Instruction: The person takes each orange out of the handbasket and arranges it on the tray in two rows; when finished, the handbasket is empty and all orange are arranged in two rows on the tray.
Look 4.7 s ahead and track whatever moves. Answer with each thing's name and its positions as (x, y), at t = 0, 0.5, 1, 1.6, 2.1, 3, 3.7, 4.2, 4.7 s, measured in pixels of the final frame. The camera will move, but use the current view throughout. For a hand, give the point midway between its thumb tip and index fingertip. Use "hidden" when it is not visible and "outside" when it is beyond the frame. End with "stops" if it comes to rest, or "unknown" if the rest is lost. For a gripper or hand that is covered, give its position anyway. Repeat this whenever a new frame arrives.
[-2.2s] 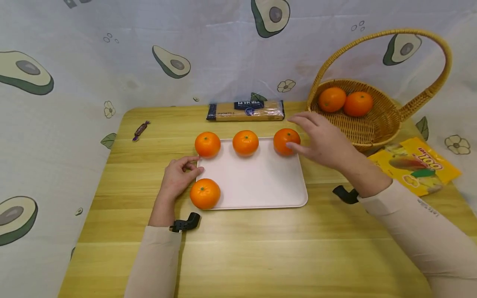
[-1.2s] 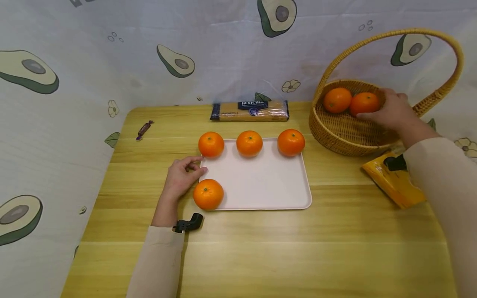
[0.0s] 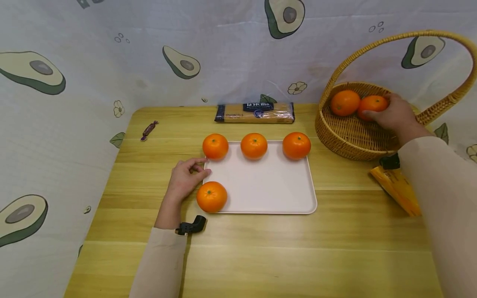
orange: (373, 107) (379, 105) (387, 100) (370, 111) (329, 143) (267, 187) (256, 195) stops
right hand: (388, 101) (396, 98) (400, 96) (381, 110) (337, 146) (276, 188) (263, 197) stops

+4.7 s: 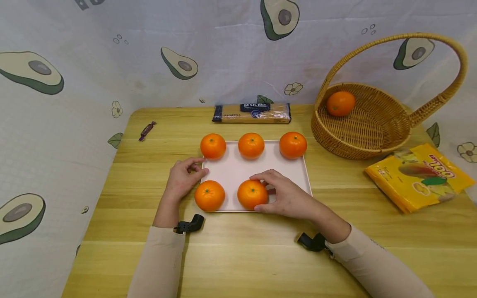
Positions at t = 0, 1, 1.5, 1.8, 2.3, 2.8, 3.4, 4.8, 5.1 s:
orange: (341, 103) (341, 103) (341, 103) (341, 103) (340, 103) (339, 103) (342, 103) (342, 135) (328, 155)
right hand: (260, 196) (312, 146) (357, 109) (358, 105) (354, 102) (351, 101) (355, 100) (352, 141) (338, 161)

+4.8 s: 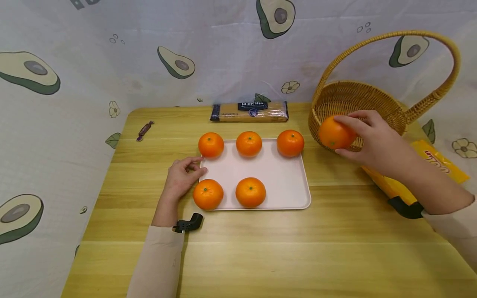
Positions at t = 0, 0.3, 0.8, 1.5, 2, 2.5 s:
orange: (337, 132) (323, 152) (305, 179) (297, 190) stops
right hand: (348, 138) (334, 158) (314, 183) (309, 190) stops

